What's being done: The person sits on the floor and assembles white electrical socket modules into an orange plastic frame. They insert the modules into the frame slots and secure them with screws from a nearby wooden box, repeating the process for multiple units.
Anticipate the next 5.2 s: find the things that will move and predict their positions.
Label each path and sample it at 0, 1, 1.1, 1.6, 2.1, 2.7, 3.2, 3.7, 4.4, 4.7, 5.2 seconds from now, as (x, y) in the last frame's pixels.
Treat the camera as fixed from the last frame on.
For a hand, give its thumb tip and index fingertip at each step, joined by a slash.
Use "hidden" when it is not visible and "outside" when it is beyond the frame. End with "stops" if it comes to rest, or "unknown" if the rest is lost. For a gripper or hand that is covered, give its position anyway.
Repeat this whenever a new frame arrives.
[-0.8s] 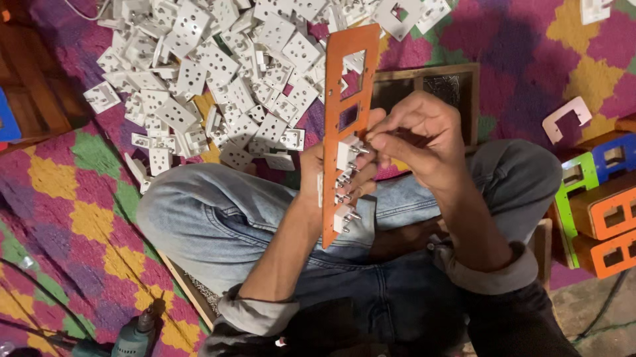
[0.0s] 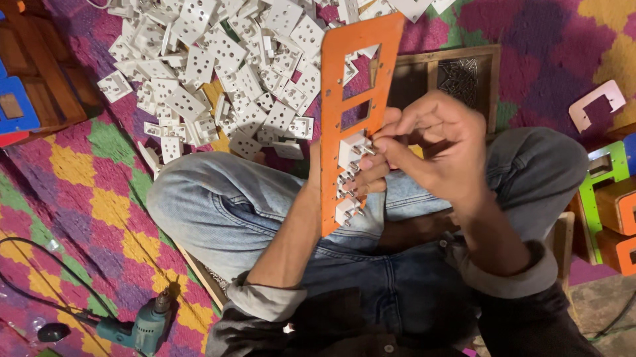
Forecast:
orange plastic frame with white sockets: (353, 134) (341, 145) (340, 145) (338, 152) (337, 156) (334, 156) (333, 152) (309, 122) (310, 120) stops
left hand: (342, 115)/(396, 119) (340, 131)/(386, 130) (347, 131)/(386, 131) (343, 134)/(383, 135) (340, 134)/(382, 139) (338, 135)/(381, 143) (337, 134)/(380, 139) (314, 133)/(333, 93) (315, 125)/(331, 100) (310, 122)/(330, 100) (315, 121)/(330, 100)
right hand: (382, 141)/(398, 128) (371, 166)/(377, 142) (373, 163)/(377, 148) (372, 171)/(376, 148) (371, 176)/(379, 156) (372, 175)/(380, 152) (372, 173)/(377, 155) (519, 68)/(521, 55) (450, 103)/(451, 85) stops

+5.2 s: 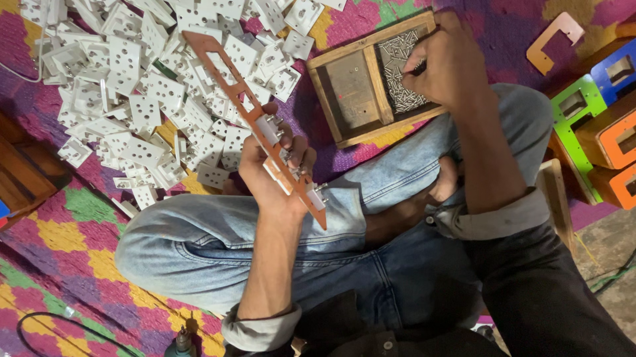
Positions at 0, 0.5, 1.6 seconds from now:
orange plastic frame with white sockets: (260, 129) (312, 108) (294, 115)
small metal screw: hidden (437, 29) (417, 32)
left hand: (262, 133)/(274, 108) (305, 121)/(304, 109) (279, 118)/(287, 107)
right hand: (408, 81)/(409, 67) (443, 39)/(453, 34) (419, 41)/(425, 32)

